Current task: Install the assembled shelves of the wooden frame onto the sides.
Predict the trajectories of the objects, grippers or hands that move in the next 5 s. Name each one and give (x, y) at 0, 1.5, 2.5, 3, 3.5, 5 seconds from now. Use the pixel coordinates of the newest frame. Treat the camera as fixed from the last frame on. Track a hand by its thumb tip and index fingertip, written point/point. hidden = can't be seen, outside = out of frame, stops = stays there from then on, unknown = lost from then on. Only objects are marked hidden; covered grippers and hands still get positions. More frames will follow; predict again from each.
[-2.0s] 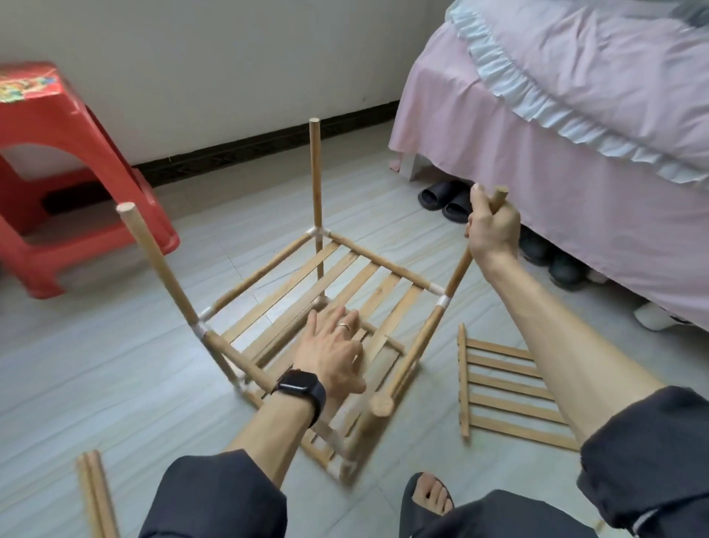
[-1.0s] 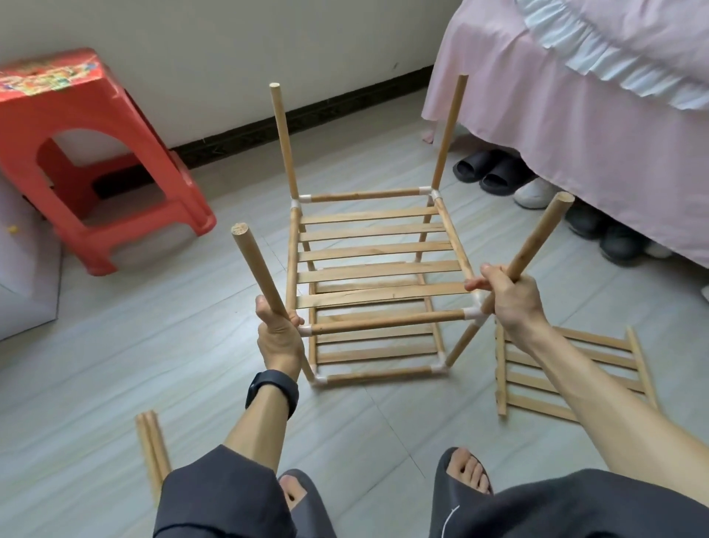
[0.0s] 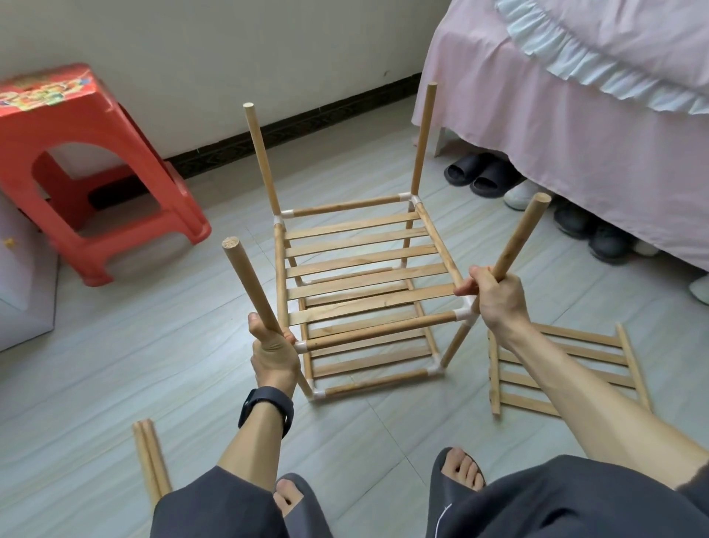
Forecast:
wooden slatted rack frame: (363, 286) (355, 284) (375, 275) (375, 275) (375, 275) (369, 281)
loose wooden rod: (158, 458) (158, 458) (158, 458) (168, 488) (169, 439) (367, 349)
left hand: (247, 313)/(291, 331) (271, 344)/(271, 348) (132, 423)/(132, 439) (180, 500)/(166, 510) (174, 460)/(170, 463) (254, 248)/(252, 230)
right hand: (475, 269)/(459, 291) (475, 294)/(475, 291) (242, 420)/(248, 409) (274, 436)/(288, 420) (263, 423)/(282, 426) (356, 314)/(362, 337)

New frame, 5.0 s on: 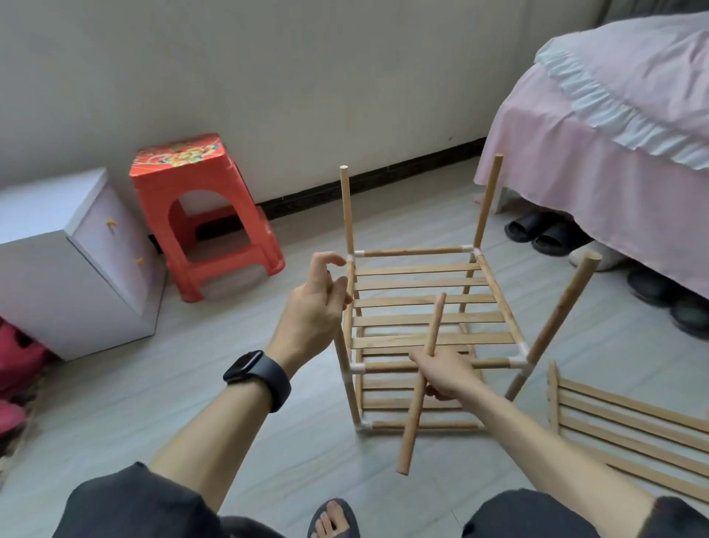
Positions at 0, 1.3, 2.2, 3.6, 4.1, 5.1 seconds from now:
loose wooden rod: (422, 383) hidden (370, 353) stops
white plastic corner connector: hidden hidden hidden (224, 368) (365, 213) (341, 248)
bunch of white plastic connectors: hidden outside (246, 462) (211, 490) (279, 255) (302, 304)
left hand: (344, 277)/(344, 263) outside (258, 453)/(250, 463) (218, 466)/(214, 468) (287, 223)/(291, 224) (313, 269)/(320, 267)
right hand: (415, 347)/(420, 369) (272, 499)/(271, 487) (270, 437)/(278, 428) (189, 382)/(208, 380) (366, 213)/(345, 215) (326, 258)/(335, 233)

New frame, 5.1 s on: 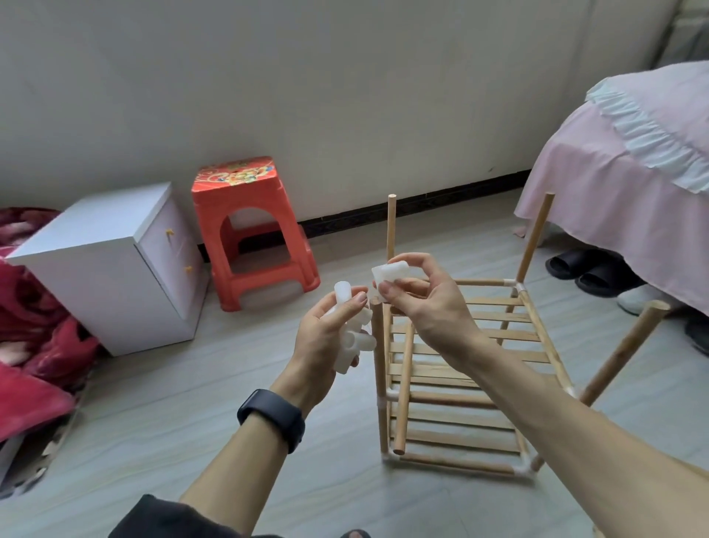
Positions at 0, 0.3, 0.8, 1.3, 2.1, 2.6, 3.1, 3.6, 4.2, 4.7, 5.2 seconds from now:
white plastic corner connector: (389, 275) (384, 279) (385, 285) (385, 288) (391, 301) (381, 291) stops
white plastic corner connector: hidden hidden hidden hidden hidden (554, 343) (581, 331) (644, 316) (621, 296) (648, 310) (687, 286)
bunch of white plastic connectors: (352, 327) (353, 327) (357, 322) (360, 323) (404, 346) (487, 314) hidden hidden hidden hidden hidden
left hand: (367, 294)/(372, 293) (366, 291)/(372, 291) (369, 279)/(373, 291) (372, 281)/(373, 297) (419, 298)/(409, 305) (497, 311)/(488, 316) (491, 380)/(489, 344) (645, 304)/(643, 294) (609, 290)/(605, 305) (641, 315)/(636, 305) (679, 316)/(664, 286)
right hand: (380, 285)/(389, 262) (375, 290)/(376, 263) (379, 297)/(376, 273) (385, 294)/(386, 286) (427, 316)/(410, 345) (568, 318)/(549, 338) (597, 305)/(571, 330) (665, 279)/(613, 307) (654, 307)/(641, 299) (680, 288)/(666, 292) outside/(699, 275)

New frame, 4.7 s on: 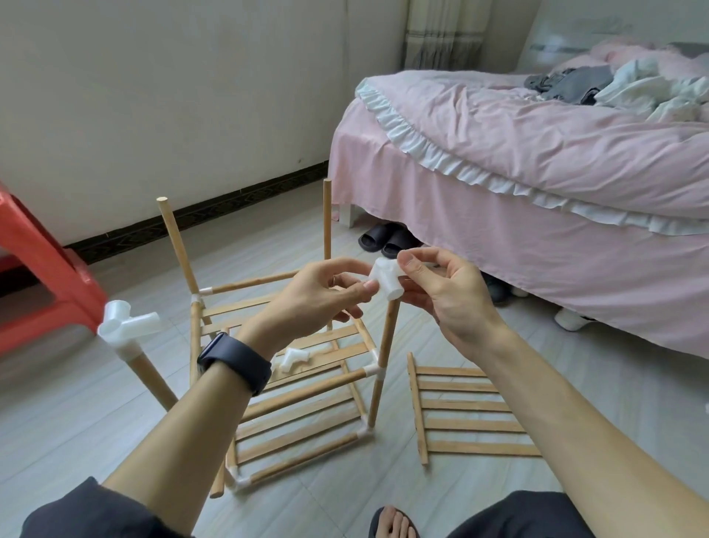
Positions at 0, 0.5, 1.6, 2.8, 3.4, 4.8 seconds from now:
wooden slatted rack frame: (288, 355) (288, 355) (288, 355) (288, 355) (288, 355) (247, 354)
white plastic corner connector: (387, 277) (404, 251) (392, 254) (392, 256) outside outside
left hand: (379, 284)/(381, 274) (405, 277)/(392, 255) (399, 284)/(404, 274) (393, 299)/(396, 289) (350, 333)/(356, 324) (335, 349)/(327, 350)
right hand: (400, 254)/(398, 258) (410, 245)/(411, 240) (404, 267)/(396, 239) (390, 270)/(398, 237) (399, 285)/(423, 241) (326, 383)/(318, 361)

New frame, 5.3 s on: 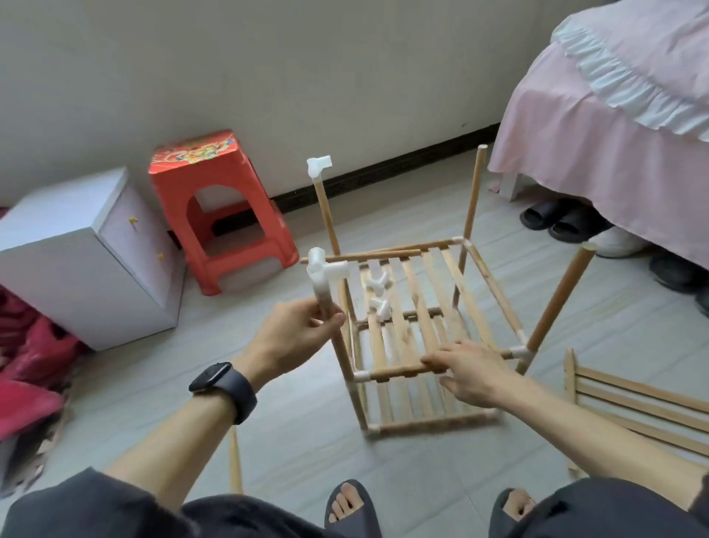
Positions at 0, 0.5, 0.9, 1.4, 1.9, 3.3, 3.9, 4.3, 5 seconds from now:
wooden slatted rack frame: (421, 316) (421, 328) (415, 327) (404, 340) (405, 331) (410, 314) (404, 314) stops
white plastic corner connector: (380, 308) (370, 298) (359, 302) (386, 246) (508, 255) hidden (555, 332) (565, 332) (595, 332)
left hand: (342, 316)/(342, 323) (307, 285)/(307, 294) (305, 282)/(306, 289) (338, 310)/(321, 326) (512, 349)/(491, 350) (501, 321)/(517, 312) (515, 405)/(510, 391) (491, 428)/(492, 420) (603, 338)/(598, 321)
right hand: (435, 374)/(419, 357) (392, 335)/(379, 309) (391, 305)/(381, 300) (396, 255)/(396, 228) (491, 262)/(498, 234) (552, 353)/(546, 355) (572, 397)/(571, 383) (535, 342)/(531, 322) (600, 317)/(579, 321)

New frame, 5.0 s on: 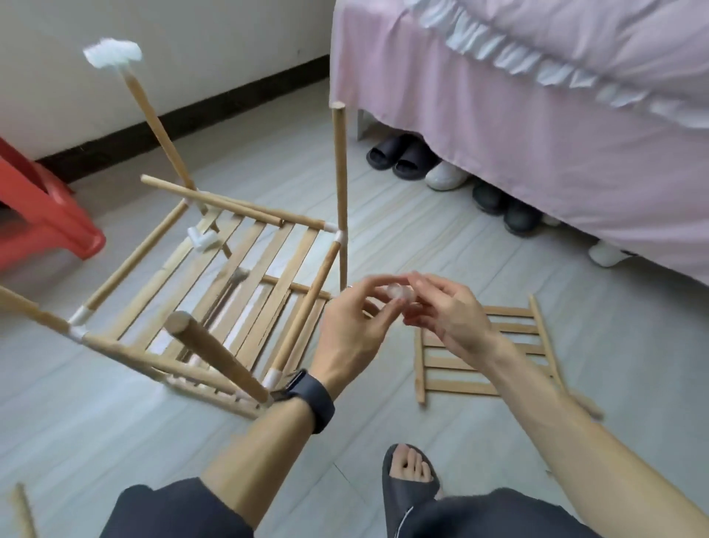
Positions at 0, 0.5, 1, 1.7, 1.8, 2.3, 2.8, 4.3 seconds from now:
wooden slatted rack frame: (222, 294) (222, 294) (222, 294) (224, 313) (225, 314) (226, 311) (229, 316) (228, 286)
white plastic corner connector: (402, 294) (270, 126) (221, 228) (199, 296) (194, 308) (178, 297) (160, 305) outside
left hand: (409, 299)/(404, 282) (207, 124)/(249, 116) (174, 234)/(197, 242) (188, 323)/(212, 303) (193, 336)/(209, 308) (216, 337)/(200, 315) (205, 354)/(205, 317) outside
right hand: (405, 276)/(390, 282) (263, 106)/(243, 44) (222, 233)/(205, 202) (189, 261)/(148, 282) (173, 277)/(140, 276) (195, 299)/(168, 281) (193, 283)/(150, 284) (159, 385)/(201, 360)

